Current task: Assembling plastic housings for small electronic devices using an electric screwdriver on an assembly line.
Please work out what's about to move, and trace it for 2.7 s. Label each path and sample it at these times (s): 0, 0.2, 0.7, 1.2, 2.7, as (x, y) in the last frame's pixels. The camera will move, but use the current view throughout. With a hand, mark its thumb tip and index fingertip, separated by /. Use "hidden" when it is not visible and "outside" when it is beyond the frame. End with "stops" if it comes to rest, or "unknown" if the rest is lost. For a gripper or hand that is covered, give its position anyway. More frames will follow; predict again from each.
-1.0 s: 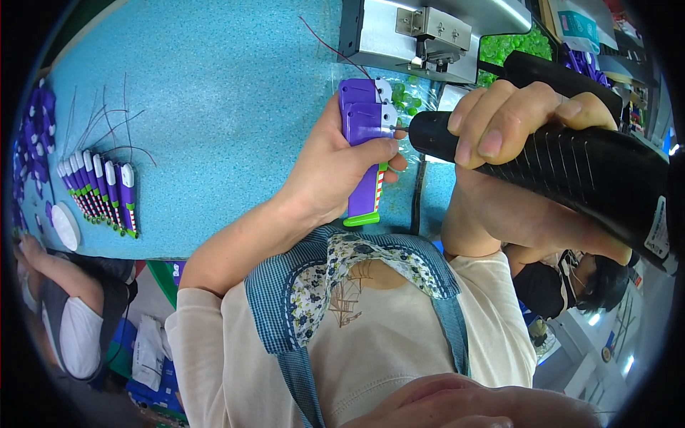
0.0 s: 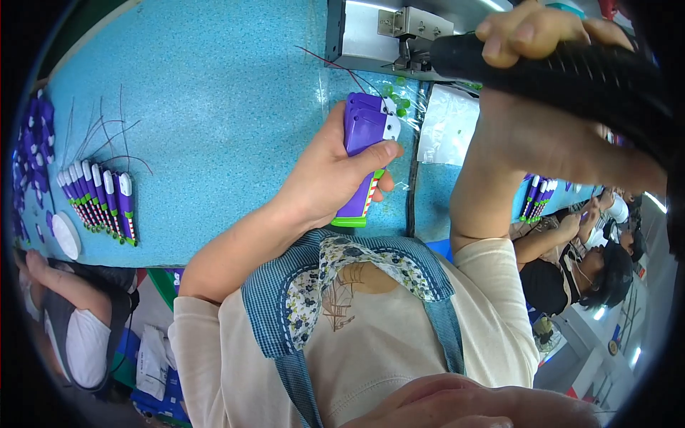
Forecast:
purple plastic housings with green trim: (366, 158) (370, 167) (376, 170) (372, 163) (272, 33)
black electric screwdriver: (567, 77) (558, 134) (535, 142) (561, 97) (568, 168)
left hand: (397, 146)/(380, 122) (405, 156)/(388, 126) (411, 164)/(395, 131) (411, 148)/(394, 131) outside/(289, 15)

